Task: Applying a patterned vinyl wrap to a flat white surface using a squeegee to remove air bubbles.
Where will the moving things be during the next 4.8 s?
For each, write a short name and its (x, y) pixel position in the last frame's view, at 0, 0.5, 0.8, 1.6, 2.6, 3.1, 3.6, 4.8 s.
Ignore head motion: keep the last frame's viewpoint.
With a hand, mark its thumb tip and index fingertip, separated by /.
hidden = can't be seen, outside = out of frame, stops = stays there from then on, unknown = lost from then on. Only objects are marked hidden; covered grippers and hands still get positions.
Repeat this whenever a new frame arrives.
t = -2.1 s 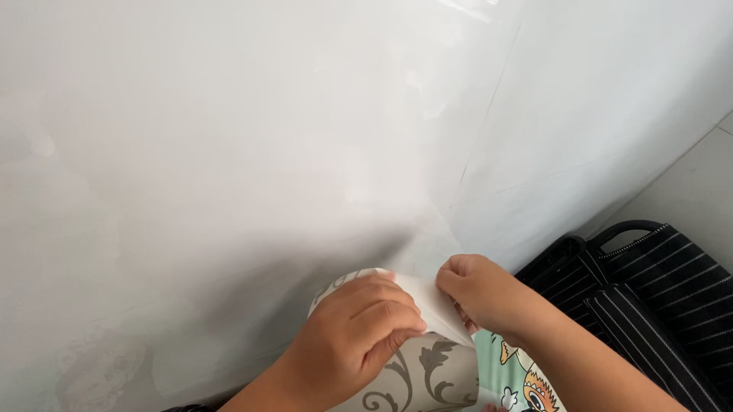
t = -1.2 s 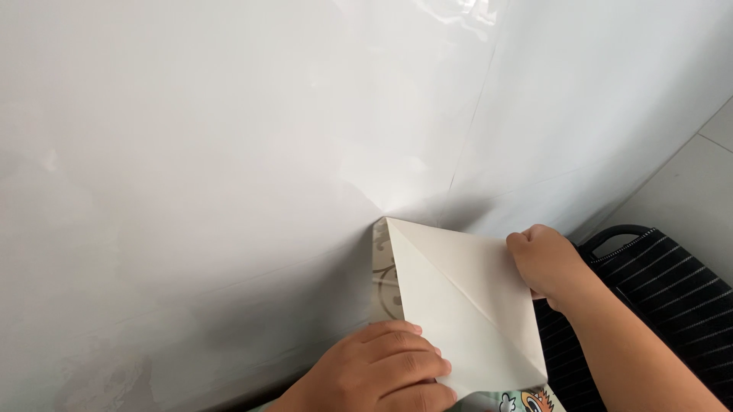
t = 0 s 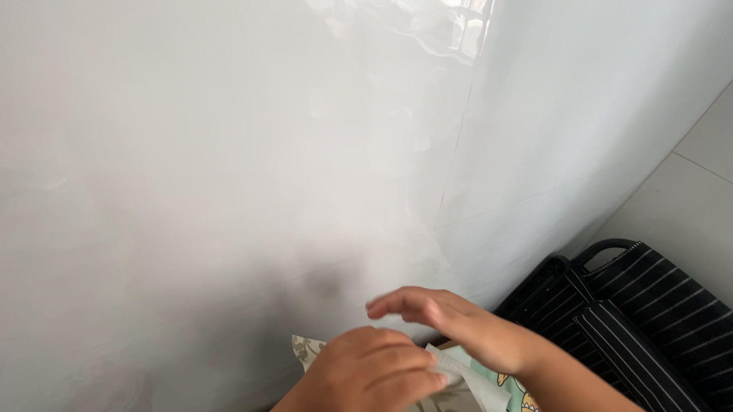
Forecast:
cream floral-patterned vinyl sheet: (452, 387) (412, 361) (416, 338) (445, 326) (438, 284) (398, 257) (339, 217) (382, 190)
left hand: (433, 389)/(441, 378) (337, 336)/(316, 259) (274, 351)/(313, 278) (322, 384)/(341, 390) unknown
right hand: (424, 298)/(371, 317) (460, 317)/(439, 318) (511, 280)/(482, 279) (532, 268)/(504, 266) (499, 278)/(483, 271) unknown

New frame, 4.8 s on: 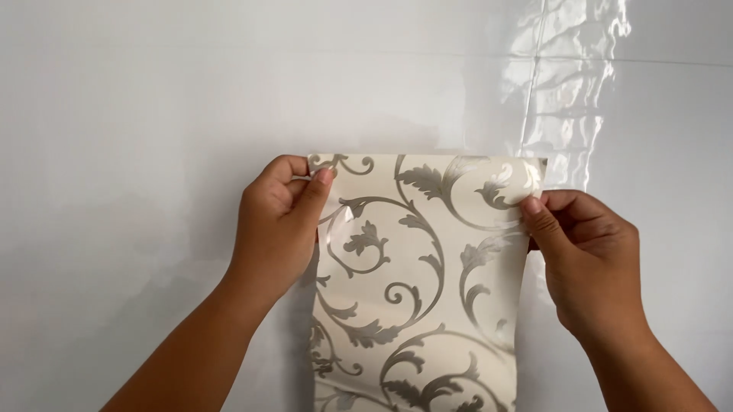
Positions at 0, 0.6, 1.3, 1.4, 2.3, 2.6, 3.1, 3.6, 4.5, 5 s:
cream floral-patterned vinyl sheet: (418, 292) (409, 180) (410, 163) (407, 160) (404, 155) (400, 156) (398, 152) stops
left hand: (327, 177)/(331, 181) (335, 115)/(335, 118) (343, 100)/(338, 120) (343, 96)/(338, 116) (340, 92)/(333, 112) (336, 89)/(329, 112) (332, 85)/(326, 110) (327, 83)/(324, 108) stops
right hand: (532, 204)/(523, 211) (516, 145)/(516, 135) (505, 104)/(493, 116) (497, 107)/(488, 119) (488, 105)/(486, 119) (483, 103)/(482, 119) (484, 97)/(482, 118) (480, 95)/(483, 120) stops

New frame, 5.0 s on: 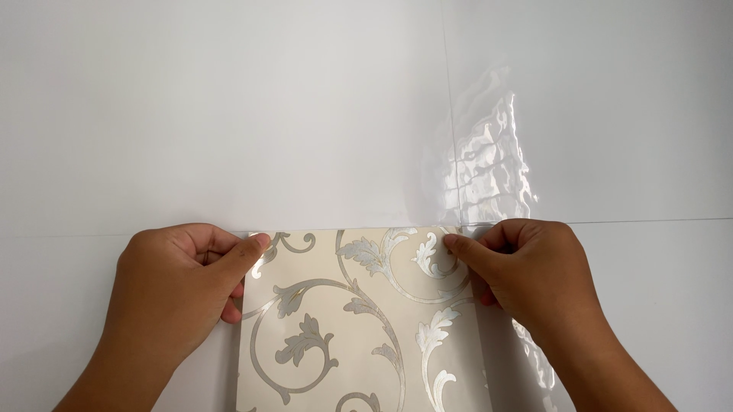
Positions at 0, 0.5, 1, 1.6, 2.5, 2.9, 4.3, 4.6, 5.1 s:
cream floral-patterned vinyl sheet: (361, 327) (359, 324) (371, 314) (372, 310) (372, 313) (371, 314) (376, 313) (381, 315) (387, 325)
left hand: (262, 244)/(255, 278) (259, 241)/(251, 275) (274, 237)/(266, 267) (275, 232)/(268, 264) (276, 234)/(267, 263) (277, 236)/(268, 265) (283, 238)/(269, 272) (286, 237)/(225, 293) (336, 225)/(264, 135)
right hand: (452, 243)/(467, 274) (452, 224)/(489, 268) (412, 195)/(420, 134) (412, 192)/(421, 134) (413, 195)/(422, 136) (413, 195)/(422, 137) (418, 194)/(425, 137) (422, 198)/(429, 140) (409, 238)/(432, 149)

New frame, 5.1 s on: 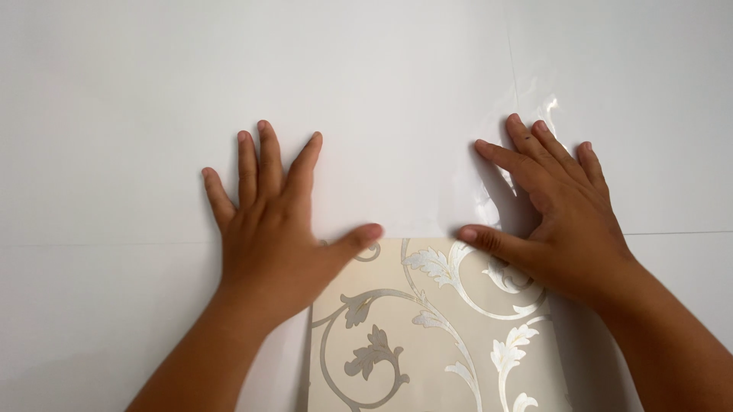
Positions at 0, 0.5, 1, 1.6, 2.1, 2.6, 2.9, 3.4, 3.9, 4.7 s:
cream floral-patterned vinyl sheet: (433, 332) (423, 343) (393, 345) (419, 358) (461, 385) (431, 387) (452, 408) outside outside hidden
left hand: (379, 228)/(309, 137) (392, 226)/(289, 127) (246, 218)/(263, 144) (425, 331)/(447, 183) (515, 264)/(457, 124) (334, 336)/(340, 232) outside/(452, 269) outside/(344, 364) outside unknown
right hand: (454, 242)/(478, 151) (433, 246)/(476, 145) (518, 237)/(501, 165) (473, 237)/(452, 154) (446, 215)/(476, 116) (567, 264)/(540, 190) (508, 404)/(452, 267) outside/(562, 382) unknown

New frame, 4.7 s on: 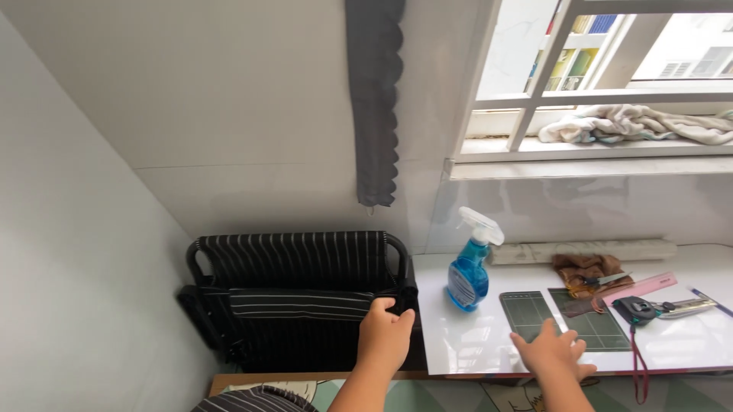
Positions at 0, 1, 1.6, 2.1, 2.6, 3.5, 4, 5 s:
green gridded cutting mat piece: (527, 314) (527, 314) (551, 307) (523, 336) (515, 294) (515, 294) hidden hidden
green gridded squeegee card: (592, 324) (592, 324) (592, 324) (592, 324) (592, 324) (583, 308) (167, 201) hidden
left hand: (406, 314)/(389, 303) (395, 322)/(384, 313) (405, 327)/(392, 317) (406, 328)/(393, 318) (408, 326)/(395, 316) (404, 311)/(393, 300) (89, 271)/(86, 222) unknown
right hand: (515, 331)/(548, 328) (517, 332)/(562, 339) (559, 341)/(563, 332) (546, 364)/(546, 353) (564, 340)/(594, 339) (581, 318)/(584, 327) (255, 207)/(242, 135) unknown

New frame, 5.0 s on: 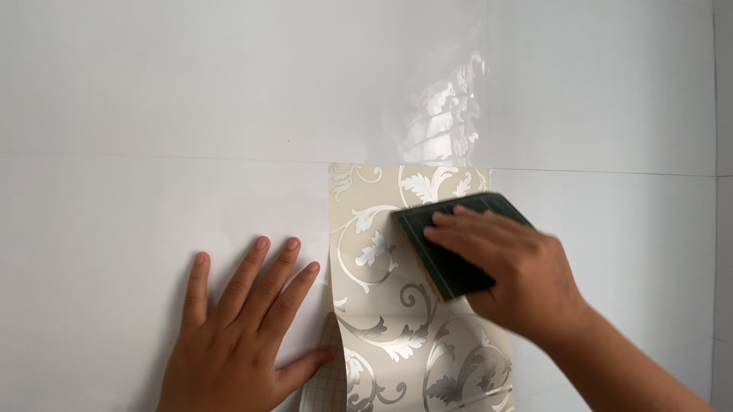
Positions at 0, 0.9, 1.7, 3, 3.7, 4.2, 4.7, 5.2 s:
green gridded squeegee card: (460, 244) (471, 228) (557, 258) (491, 376) (376, 197) (347, 178) (342, 214) (363, 210)
left hand: (334, 358)/(309, 266) (324, 332)/(352, 301) (354, 366)/(363, 349) (303, 355)/(319, 344) (303, 338)/(322, 322) (315, 346)/(329, 329) (318, 350)/(335, 332) (317, 349)/(335, 333)
right hand: (468, 259)/(435, 228) (505, 250)/(451, 221) (552, 254)/(539, 249) (490, 374)/(476, 360) (376, 215)/(367, 192) (350, 198)/(329, 158) (346, 230)/(332, 197) (367, 228)/(348, 185)

